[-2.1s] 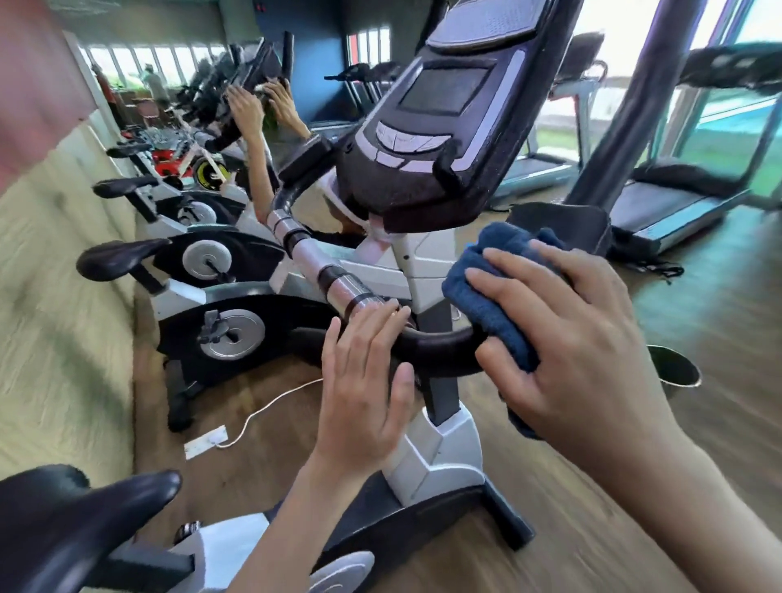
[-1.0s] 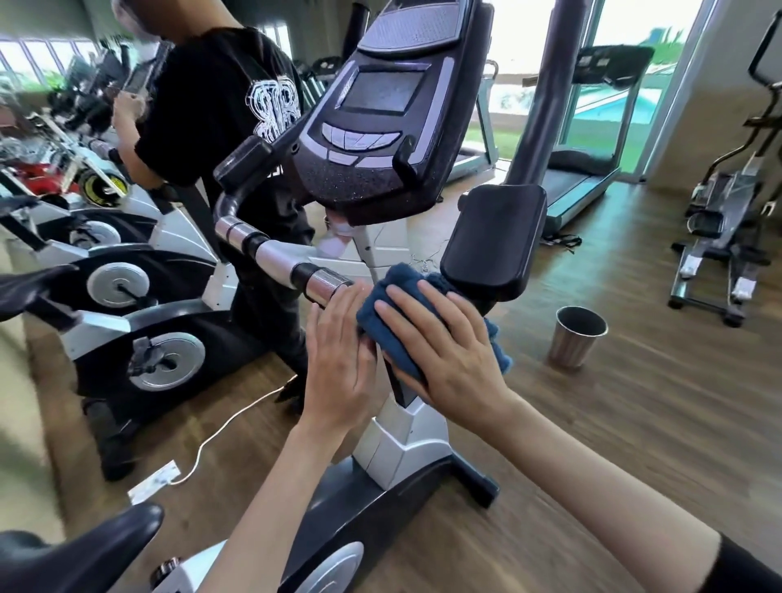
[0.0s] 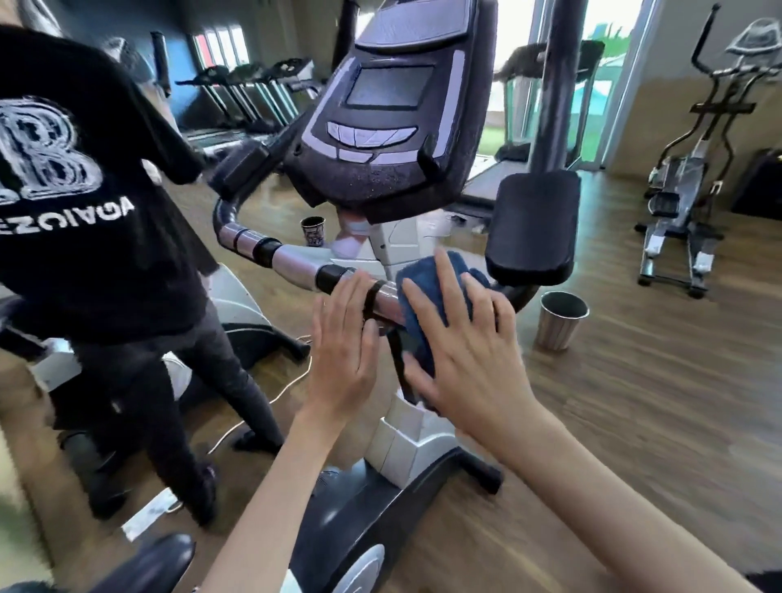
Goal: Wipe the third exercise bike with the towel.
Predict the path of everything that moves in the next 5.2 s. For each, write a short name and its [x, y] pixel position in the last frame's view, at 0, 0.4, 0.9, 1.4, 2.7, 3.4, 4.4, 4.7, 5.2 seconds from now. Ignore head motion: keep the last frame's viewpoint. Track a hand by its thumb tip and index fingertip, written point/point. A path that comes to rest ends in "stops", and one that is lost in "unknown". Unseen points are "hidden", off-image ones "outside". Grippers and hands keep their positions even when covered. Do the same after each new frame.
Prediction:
blue towel: [437, 306] [427, 322] [398, 322] [334, 286] [435, 325] [484, 321] [519, 323] [505, 321] [491, 323]
left hand: [367, 316]/[364, 272] [345, 307]/[344, 262] [324, 295]/[321, 257] [298, 290]/[307, 257] [365, 331]/[365, 281] [432, 350]/[426, 297] [457, 324]/[446, 293] [455, 321]/[450, 293] [435, 355]/[443, 293]
right hand: [411, 342]/[416, 280] [395, 319]/[418, 271] [382, 300]/[414, 268] [314, 264]/[345, 248] [427, 333]/[435, 279] [481, 336]/[464, 302] [517, 344]/[511, 322] [506, 329]/[509, 307] [499, 340]/[520, 299]

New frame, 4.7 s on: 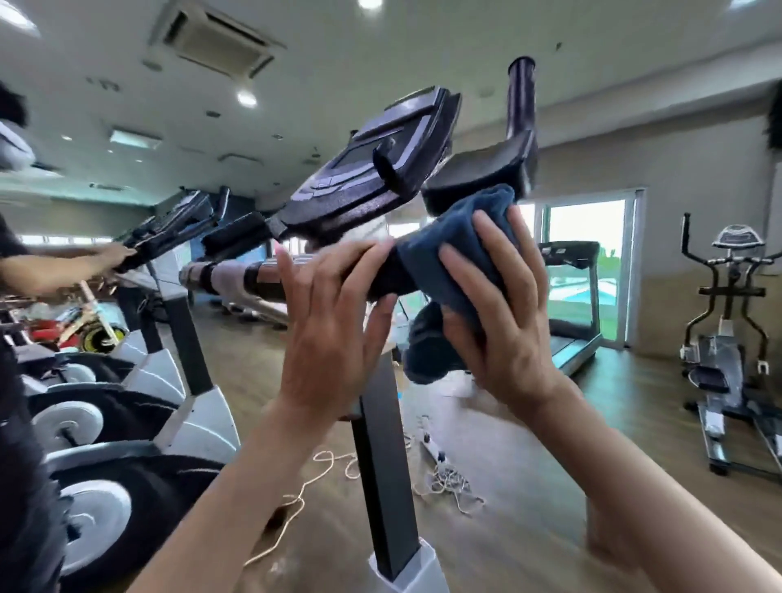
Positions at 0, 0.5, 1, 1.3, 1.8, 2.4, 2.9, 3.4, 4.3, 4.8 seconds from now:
blue towel: [450, 267] [437, 289] [432, 313] [431, 290] [493, 221] [469, 233] [400, 305] [328, 328] [330, 321] [328, 319]
left hand: [384, 280]/[376, 233] [344, 306]/[367, 234] [354, 328]/[397, 253] [348, 310]/[365, 246] [425, 306]/[438, 228] [430, 320]/[439, 224] [457, 325]/[445, 237] [476, 316]/[451, 240] [383, 296]/[454, 251] [369, 287]/[448, 248]
right hand: [454, 285]/[450, 237] [443, 298]/[463, 224] [415, 305]/[437, 266] [412, 288]/[416, 270] [510, 209]/[533, 161] [489, 223]/[515, 185] [431, 294]/[452, 256] [311, 308]/[359, 290] [377, 295]/[390, 245] [374, 274]/[390, 247]

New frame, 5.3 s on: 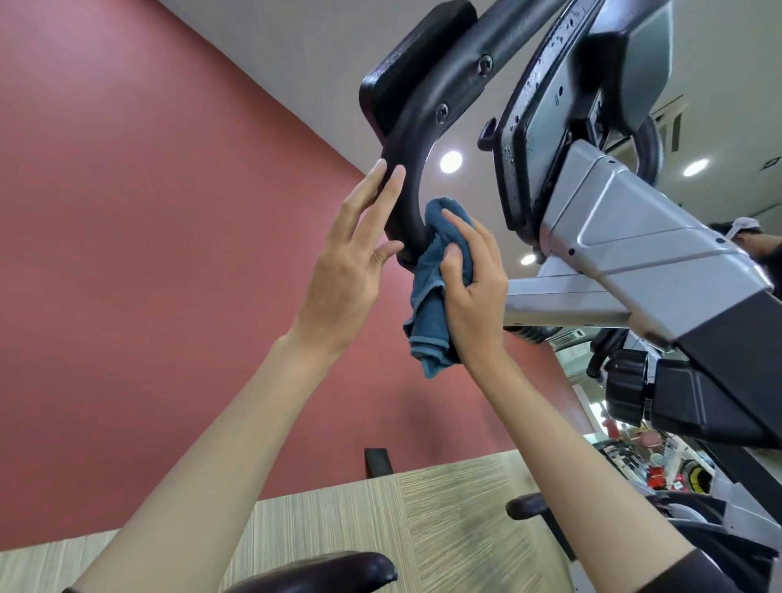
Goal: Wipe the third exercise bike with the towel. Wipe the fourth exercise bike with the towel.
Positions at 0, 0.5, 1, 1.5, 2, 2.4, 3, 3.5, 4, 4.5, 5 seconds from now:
blue towel: [435, 286] [440, 287] [434, 283] [466, 316] [541, 339] [722, 314] hidden hidden hidden hidden hidden
left hand: [392, 238]/[390, 170] [390, 237]/[388, 176] [393, 236]/[387, 173] [391, 244]/[386, 179] [455, 317]/[447, 267] [599, 340]/[582, 279] unknown
right hand: [453, 247]/[444, 216] [458, 255]/[452, 222] [448, 239]/[434, 215] [468, 289]/[470, 246] [534, 308]/[524, 265] [705, 261]/[701, 205] unknown

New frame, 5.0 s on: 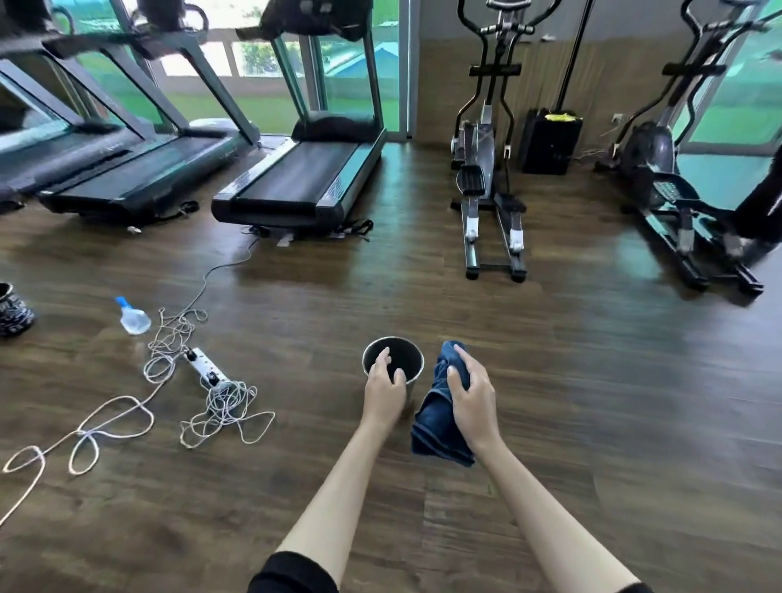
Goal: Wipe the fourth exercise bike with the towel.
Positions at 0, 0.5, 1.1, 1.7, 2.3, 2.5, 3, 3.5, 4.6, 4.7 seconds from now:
blue towel: [442, 406] [386, 316] [205, 294] outside outside outside outside hidden hidden hidden
left hand: [396, 371]/[387, 349] [347, 305]/[333, 290] [160, 299]/[144, 293] outside outside outside unknown
right hand: [452, 369]/[454, 348] [384, 283]/[384, 269] [190, 266]/[185, 256] outside outside outside unknown

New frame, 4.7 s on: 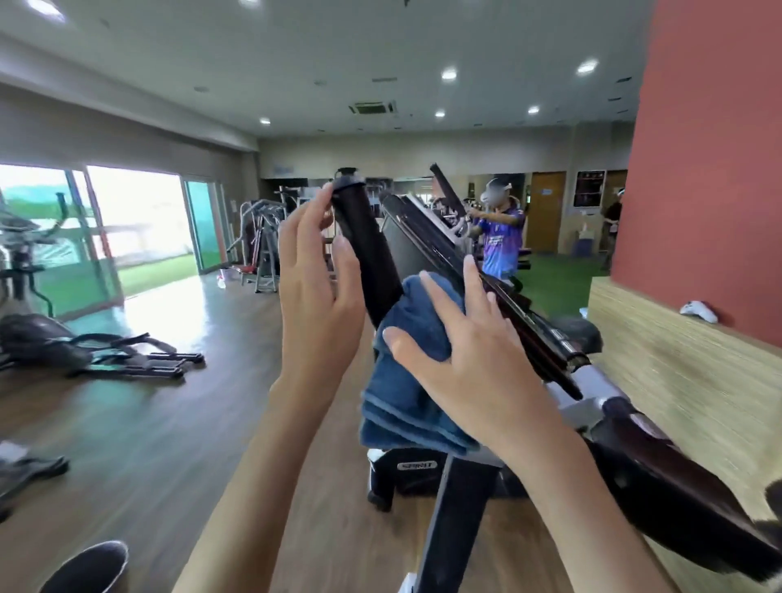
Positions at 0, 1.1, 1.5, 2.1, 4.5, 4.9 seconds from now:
blue towel: [411, 364] [340, 237] [355, 261] [377, 330] hidden [521, 408]
left hand: [333, 239]/[327, 193] [293, 183]/[334, 183] [252, 178]/[326, 189] [254, 181]/[326, 189] unknown
right hand: [383, 328]/[411, 263] [321, 231]/[367, 172] [336, 301]/[367, 224] [358, 353]/[404, 285] unknown

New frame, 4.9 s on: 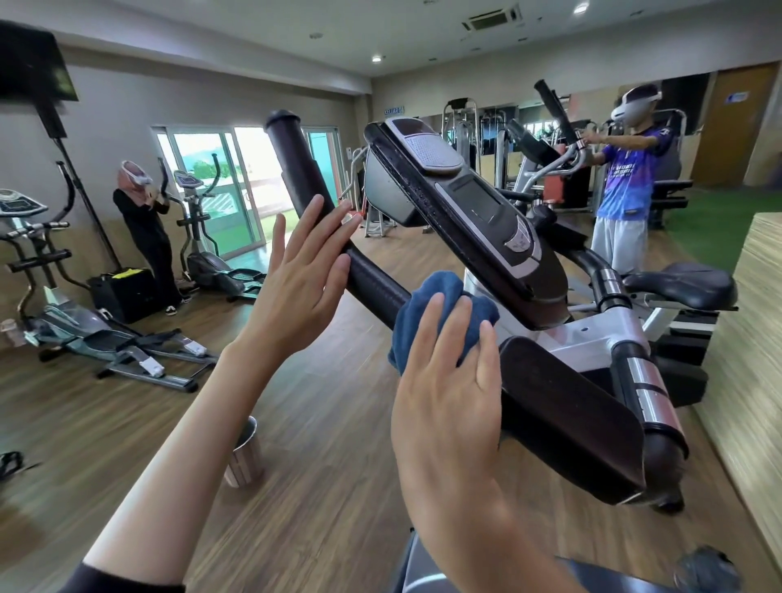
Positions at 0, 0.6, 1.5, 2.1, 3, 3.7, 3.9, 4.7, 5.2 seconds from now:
blue towel: [437, 324] [416, 318] [319, 249] [316, 231] [284, 182] [287, 166] [284, 155] [302, 212] [340, 267]
right hand: [423, 362]/[454, 301] [377, 324]/[415, 277] [296, 223]/[340, 181] [305, 243]/[325, 193] [293, 186]/[269, 143] [303, 169]/[271, 122] [296, 151]/[272, 107] [298, 188]/[288, 167] [349, 258]/[334, 245]

